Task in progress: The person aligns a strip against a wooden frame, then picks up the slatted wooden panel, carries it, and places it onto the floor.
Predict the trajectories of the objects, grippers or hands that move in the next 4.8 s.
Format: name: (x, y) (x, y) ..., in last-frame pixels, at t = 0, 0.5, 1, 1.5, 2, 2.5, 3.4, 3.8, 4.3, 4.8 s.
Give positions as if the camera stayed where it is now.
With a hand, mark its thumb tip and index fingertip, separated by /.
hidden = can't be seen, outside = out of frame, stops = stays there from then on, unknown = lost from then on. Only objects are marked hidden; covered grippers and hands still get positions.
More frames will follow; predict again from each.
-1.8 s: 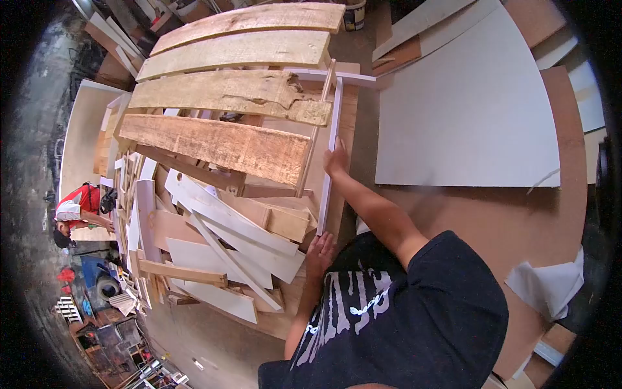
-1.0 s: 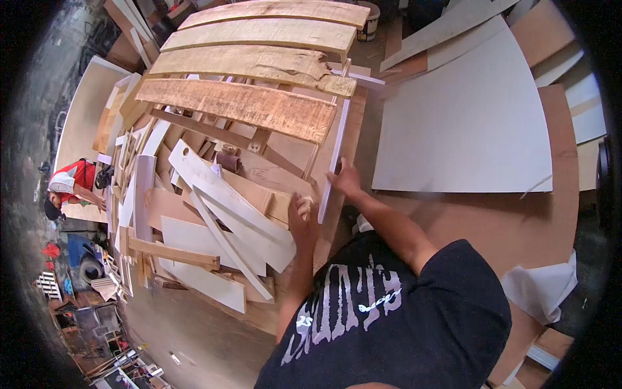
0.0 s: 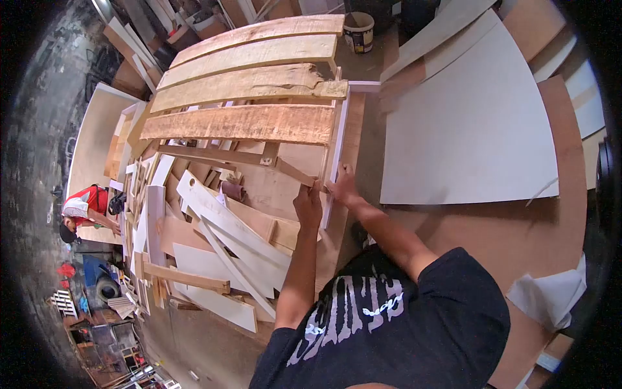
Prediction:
short lavender-white strip: (337, 158) (338, 155) (336, 167) (342, 140) (341, 139) (340, 143) (340, 142) (341, 145) stops
long lavender-white strip: (360, 87) (360, 87) (360, 87) (360, 70) (356, 68) (334, 61) (330, 63) (330, 64) (307, 70) (331, 66)
left hand: (315, 183)/(313, 180) (318, 207)/(311, 198) (321, 249)/(317, 242) (342, 205)/(323, 197) (332, 206)/(324, 204) (332, 203)/(322, 200) (332, 202)/(324, 197) (328, 211)/(321, 198) (340, 212)/(330, 195) (335, 207)/(327, 197)
right hand: (328, 182)/(338, 165) (329, 183)/(341, 167) (361, 180)/(365, 173) (377, 90)/(384, 75) (375, 91)/(371, 85) (374, 89)/(370, 83) (376, 94)/(371, 91) (363, 92)/(356, 87) (365, 92)/(357, 85) (369, 91)/(358, 85)

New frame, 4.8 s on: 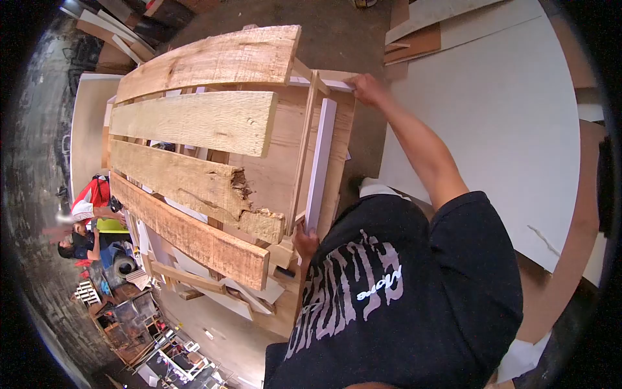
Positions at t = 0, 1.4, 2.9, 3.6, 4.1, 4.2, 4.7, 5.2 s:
short lavender-white strip: (321, 165) (317, 170) (322, 166) (317, 165) (316, 174) (313, 176) (290, 222) (290, 222)
long lavender-white strip: (296, 82) (283, 86) (298, 90) (307, 91) (330, 97) (206, 163) stops
left hand: (311, 229)/(304, 217) (313, 231)/(301, 223) (314, 228)/(300, 225) (313, 224)/(301, 220) (314, 232)/(299, 227) (313, 238)/(296, 233) (291, 272)/(283, 266) (259, 296)/(248, 293)
right hand: (358, 92)/(344, 81) (358, 94)/(345, 83) (355, 95)/(346, 87) (356, 93)/(346, 86) (354, 97)/(349, 83) (353, 103)/(351, 84) (323, 218)/(319, 209) (293, 277)/(287, 268)

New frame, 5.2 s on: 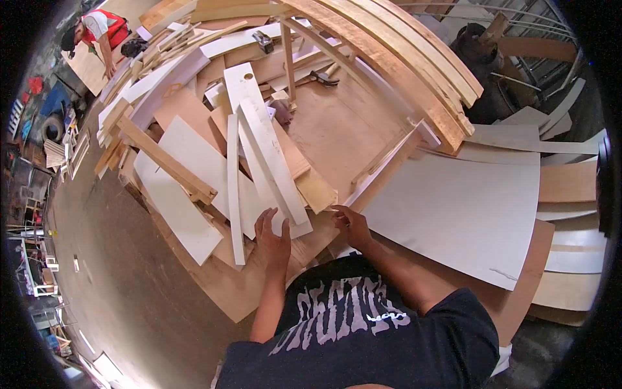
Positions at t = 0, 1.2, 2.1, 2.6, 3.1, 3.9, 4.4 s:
short lavender-white strip: (383, 169) (383, 169) (383, 169) (383, 169) (383, 169) (381, 171) (386, 189)
narrow pale wooden strip: (273, 160) (313, 134) (312, 130) (315, 126) (314, 135) (290, 136) (303, 156)
left hand: (285, 222)/(275, 210) (307, 210)/(297, 198) (315, 207)/(308, 194) (315, 209)/(309, 196) (315, 210)/(310, 196) (319, 180)/(310, 176) (320, 209)/(311, 205)
right hand: (337, 220)/(335, 207) (338, 183)/(339, 163) (335, 181)/(342, 160) (340, 171)/(343, 152) (338, 176)/(342, 158) (371, 179)/(385, 175) (387, 187)/(393, 181)

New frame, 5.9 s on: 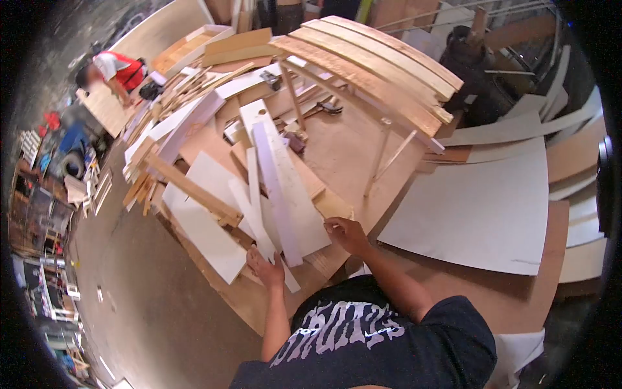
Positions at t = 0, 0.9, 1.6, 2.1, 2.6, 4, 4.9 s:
slatted wooden panel on frame: (374, 66) (374, 66) (413, 56) (340, 31) (140, 248) (150, 352) (113, 330)
left hand: (278, 254)/(257, 245) (340, 87)/(344, 87) (394, 73)/(361, 65) (378, 149)/(255, 111) (234, 377)/(204, 380) outside/(175, 388) (123, 365)/(125, 367)
right hand: (330, 229)/(328, 221) (436, 56)/(431, 56) (476, 59)/(462, 56) (462, 98)/(453, 72) (346, 196)/(320, 152) (161, 324)/(167, 320) (124, 303)/(129, 298)

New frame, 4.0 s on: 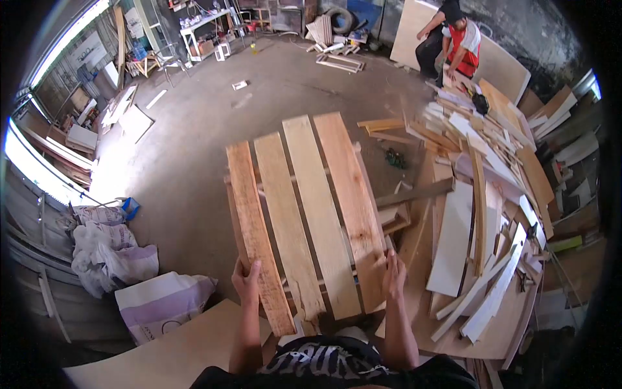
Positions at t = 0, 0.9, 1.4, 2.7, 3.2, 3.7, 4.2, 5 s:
slatted wooden panel on frame: (303, 216) (278, 136) (284, 93) (295, 39) (296, 50) (298, 62) (302, 58) (302, 58)
left hand: (255, 262)/(248, 254) (233, 159)/(224, 158) (248, 105)/(241, 105) (273, 37)/(270, 40) (279, 48)/(276, 52) (283, 60)/(277, 65) (292, 59)/(288, 56) (293, 61)/(289, 57)
right hand: (394, 250)/(384, 246) (346, 162)/(345, 164) (338, 110)/(340, 115) (320, 45)/(322, 50) (316, 51)/(318, 55) (315, 64)/(318, 68) (312, 56)/(318, 55) (307, 59)/(315, 58)

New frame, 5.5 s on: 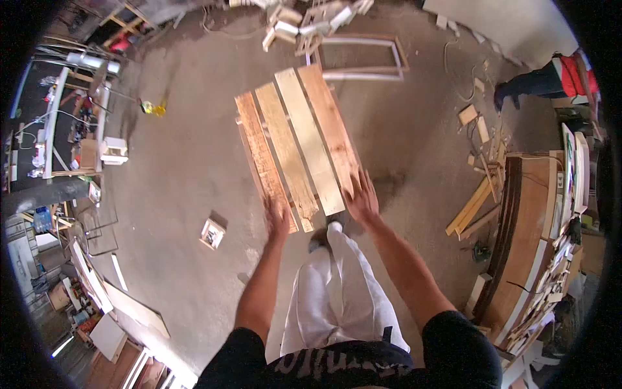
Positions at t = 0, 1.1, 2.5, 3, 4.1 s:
left hand: (288, 207)/(272, 193) (376, 354)/(380, 349) outside outside (486, 376)/(489, 372)
right hand: (345, 189)/(355, 174) (409, 368)/(408, 360) outside outside (488, 377)/(496, 375)

